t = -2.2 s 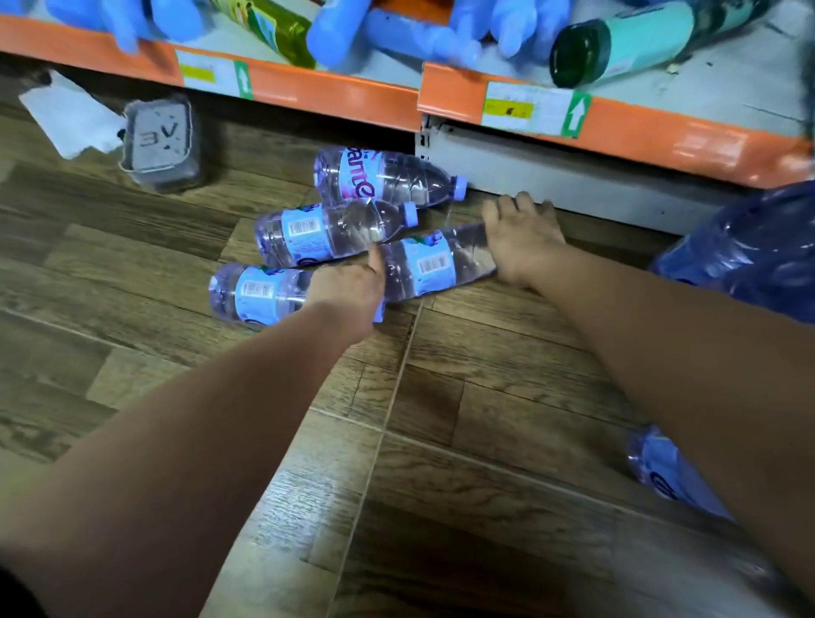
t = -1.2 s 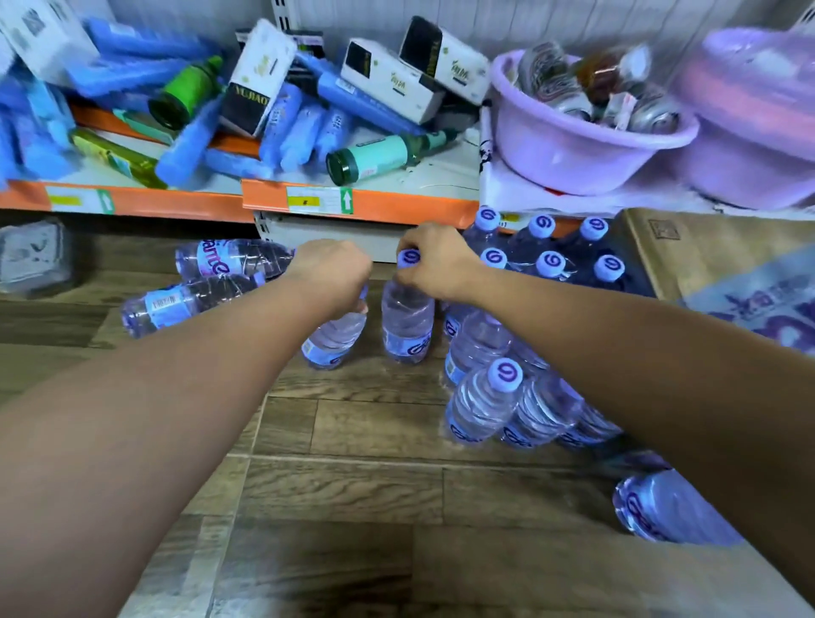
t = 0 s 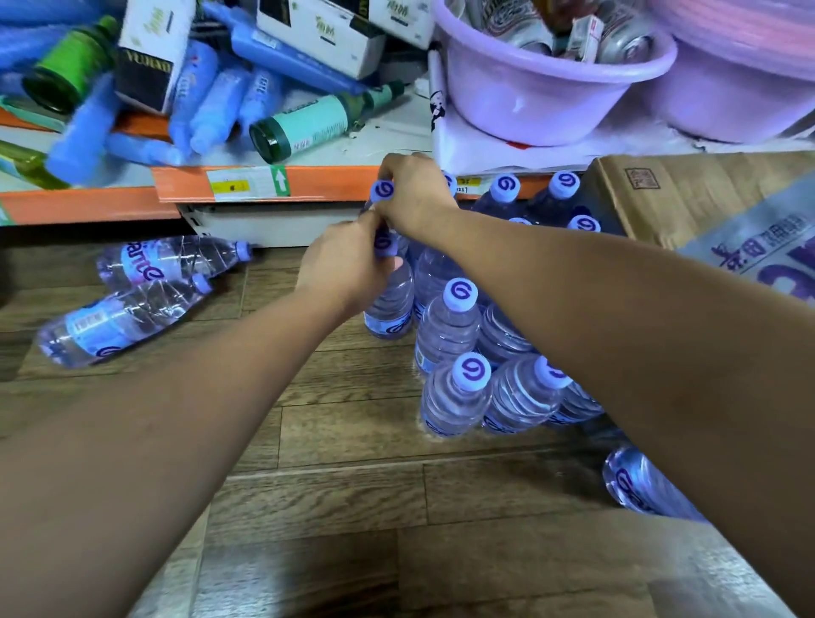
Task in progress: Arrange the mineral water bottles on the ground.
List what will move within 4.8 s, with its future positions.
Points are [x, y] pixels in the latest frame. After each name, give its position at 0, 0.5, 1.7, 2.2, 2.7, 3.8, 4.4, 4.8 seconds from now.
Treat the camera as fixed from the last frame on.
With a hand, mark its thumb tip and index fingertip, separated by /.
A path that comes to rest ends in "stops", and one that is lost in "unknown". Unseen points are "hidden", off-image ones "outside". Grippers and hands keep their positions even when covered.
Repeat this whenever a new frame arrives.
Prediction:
clear Ganten water bottle: [388, 293] [390, 286] hidden hidden [378, 249] stops
clear Ganten water bottle: [121, 322] [121, 322] [121, 322] [114, 323] [121, 359] [294, 368] [384, 403] [393, 407]
clear Ganten water bottle: [169, 261] [169, 261] [169, 261] [157, 261] [163, 264] [377, 339] [397, 327] [391, 314]
left hand: [395, 254]/[383, 225] [380, 247]/[394, 216] [202, 295]/[172, 249] [186, 302]/[164, 266] [195, 329]/[207, 297] [277, 363]/[283, 322] [407, 353]/[382, 331] [439, 378]/[403, 345]
right hand: [386, 198]/[385, 182] [379, 191]/[384, 177] [212, 287]/[224, 235] [212, 291]/[224, 241] [216, 284]/[227, 275] [369, 304]/[349, 295] [409, 306]/[362, 305] [417, 297]/[357, 301]

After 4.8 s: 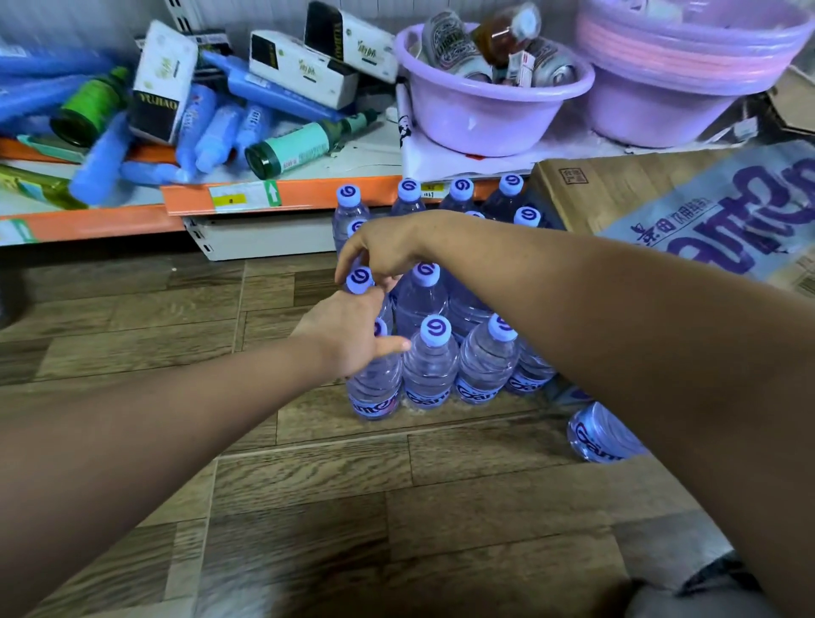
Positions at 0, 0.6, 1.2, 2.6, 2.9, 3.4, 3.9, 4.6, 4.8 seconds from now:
clear Ganten water bottle: [486, 361] [486, 361] [486, 361] [500, 394] [514, 425] outside outside [764, 413] [763, 409]
clear Ganten water bottle: [531, 371] [531, 371] [531, 371] [579, 405] [695, 400] outside outside outside outside
left hand: [409, 340]/[380, 316] [398, 352]/[364, 323] [367, 295]/[353, 282] [503, 397]/[498, 358] [563, 378]/[526, 357] outside outside outside/[782, 365] [811, 376]/[776, 351]
right hand: [389, 276]/[340, 284] [377, 275]/[339, 288] [389, 249]/[385, 244] [588, 365]/[584, 326] [729, 326]/[723, 274] outside outside outside outside

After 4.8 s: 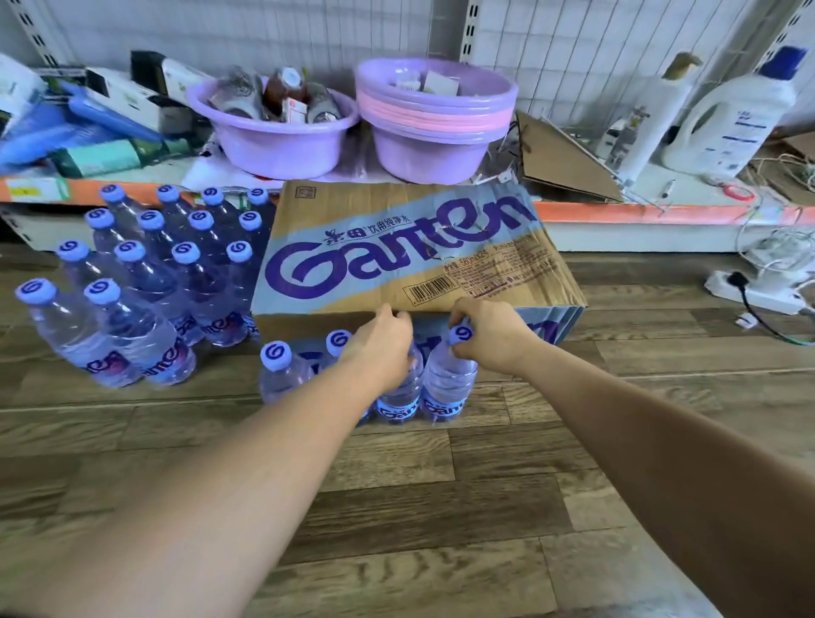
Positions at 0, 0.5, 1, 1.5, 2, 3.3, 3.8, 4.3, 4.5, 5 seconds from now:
clear Ganten water bottle: [76, 334] [76, 334] [76, 334] [85, 362] [107, 456] [288, 442] [284, 446] [279, 454] [269, 432] [269, 432]
clear Ganten water bottle: [143, 334] [143, 334] [143, 334] [143, 347] [197, 473] [348, 433] [347, 435] stops
clear Ganten water bottle: [400, 385] [399, 349] stops
left hand: [412, 351]/[396, 331] [388, 315]/[380, 289] [97, 329]/[90, 287] [72, 325]/[51, 302] [103, 424]/[88, 407] [295, 413]/[282, 380] [287, 415]/[281, 383] [298, 405]/[278, 373] [302, 430]/[281, 379] [134, 325]/[118, 263]
right hand: [454, 344]/[452, 322] [395, 297]/[406, 285] [139, 300]/[148, 266] [101, 326]/[99, 302] [155, 450]/[148, 432] [338, 401]/[329, 379] [331, 404]/[330, 379] [325, 413]/[328, 387] [315, 407]/[329, 375] [195, 319]/[202, 275]

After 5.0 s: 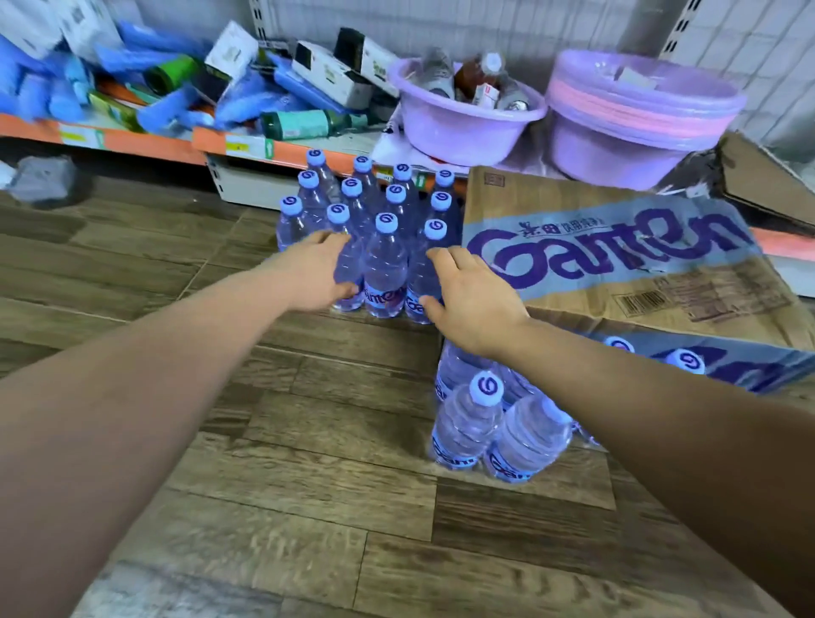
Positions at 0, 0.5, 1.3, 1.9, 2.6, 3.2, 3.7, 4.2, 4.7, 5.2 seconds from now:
clear Ganten water bottle: [294, 226] [294, 226] [285, 285] [382, 481] [626, 474] [590, 448] stops
clear Ganten water bottle: [345, 255] [345, 255] [326, 304] [448, 487] [707, 497] [655, 456] stops
clear Ganten water bottle: [385, 265] [385, 265] [385, 265] [385, 265] [385, 265] [385, 265] [385, 265] [385, 265] [385, 265] [378, 292]
clear Ganten water bottle: [427, 261] [427, 261] [427, 261] [427, 261] [427, 261] [427, 261] [427, 261] [427, 261] [427, 261] [411, 303]
left hand: [358, 284]/[348, 224] [303, 248]/[300, 194] [272, 270]/[269, 248] [384, 449]/[392, 430] [643, 445]/[659, 445] [626, 420]/[639, 414] [633, 372]/[649, 305] [401, 271]/[399, 205] [383, 238]/[381, 194] [353, 263]/[368, 242]
right hand: [422, 290]/[428, 248] [322, 245]/[325, 196] [326, 278]/[322, 270] [455, 449]/[445, 424] [744, 482]/[731, 449] [700, 427]/[690, 403] [655, 362]/[660, 339] [439, 272]/[451, 220] [418, 250]/[426, 207] [416, 280]/[410, 258]

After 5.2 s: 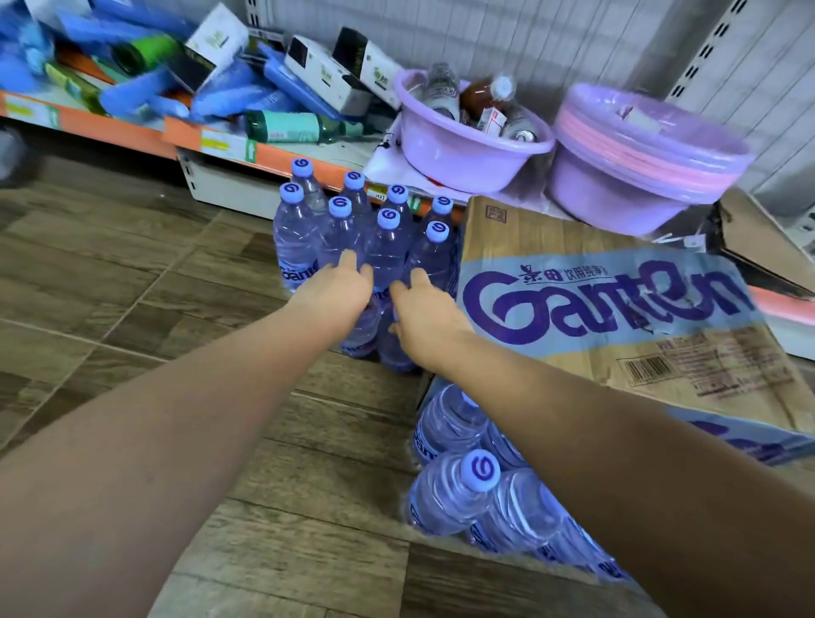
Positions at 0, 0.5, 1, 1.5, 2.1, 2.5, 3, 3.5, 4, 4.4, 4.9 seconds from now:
clear Ganten water bottle: [360, 329] [361, 292] outside outside [744, 517] [733, 511] stops
clear Ganten water bottle: [396, 344] [437, 330] outside outside [751, 503] [732, 519] stops
clear Ganten water bottle: [387, 248] [387, 248] [387, 248] [387, 248] [387, 248] [387, 248] [387, 248] [387, 248] [387, 248] [387, 280] [325, 352]
clear Ganten water bottle: [433, 252] [433, 252] [433, 252] [433, 252] [433, 252] [433, 252] [433, 252] [433, 252] [433, 252] [419, 289] [394, 342]
left hand: [334, 297]/[353, 273] [371, 197]/[379, 181] outside outside [776, 478]/[740, 428] [806, 462]/[771, 416] [527, 286]/[513, 227] [364, 263]/[352, 216] [382, 241]/[395, 194] [372, 256]/[385, 232] [342, 300]/[331, 273]
right hand: [405, 321]/[400, 295] [454, 248]/[462, 242] outside outside outside/[789, 459] [799, 473]/[808, 443] [571, 315]/[584, 267] [405, 248]/[425, 208] [421, 254]/[425, 213] [428, 244]/[432, 218] [393, 300]/[405, 287]

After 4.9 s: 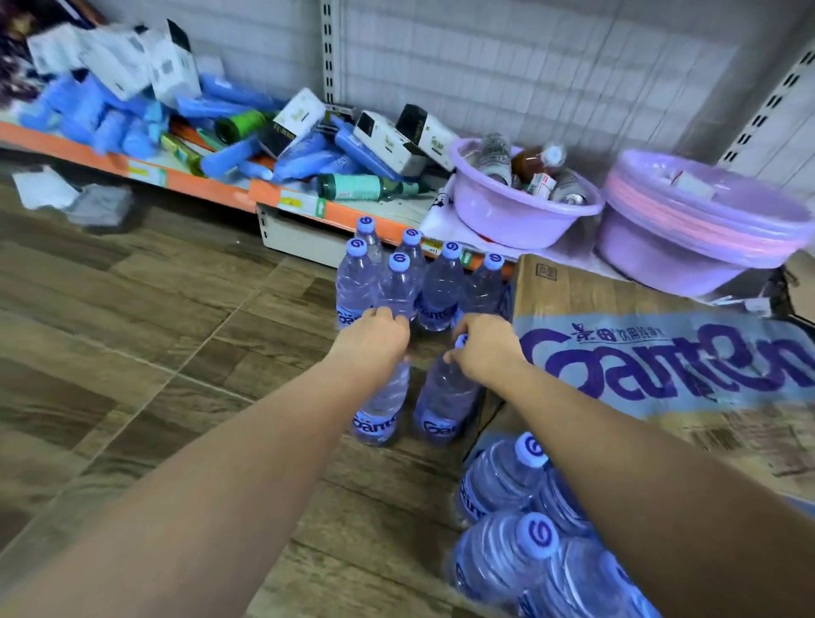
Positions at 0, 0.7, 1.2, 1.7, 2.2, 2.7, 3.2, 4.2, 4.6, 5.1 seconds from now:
clear Ganten water bottle: [355, 285] [355, 285] [355, 285] [355, 285] [355, 285] [355, 285] [355, 285] [357, 291] [377, 328] [439, 488]
clear Ganten water bottle: [381, 398] [608, 351] outside outside outside outside stops
clear Ganten water bottle: [447, 392] outside outside outside outside outside stops
clear Ganten water bottle: [396, 285] [396, 285] [396, 285] [396, 285] [396, 285] [396, 285] [396, 285] [391, 302] [432, 342] [695, 459]
left hand: [401, 349]/[391, 323] [692, 224]/[666, 195] outside outside outside outside [517, 328]/[479, 283] [336, 272]/[349, 259] [382, 279]/[389, 264] [571, 419]/[522, 324]
right hand: [447, 351]/[458, 339] [792, 273]/[806, 259] outside outside outside outside [575, 354]/[577, 301] [400, 285]/[403, 277] [431, 302]/[429, 289] outside/[739, 301]

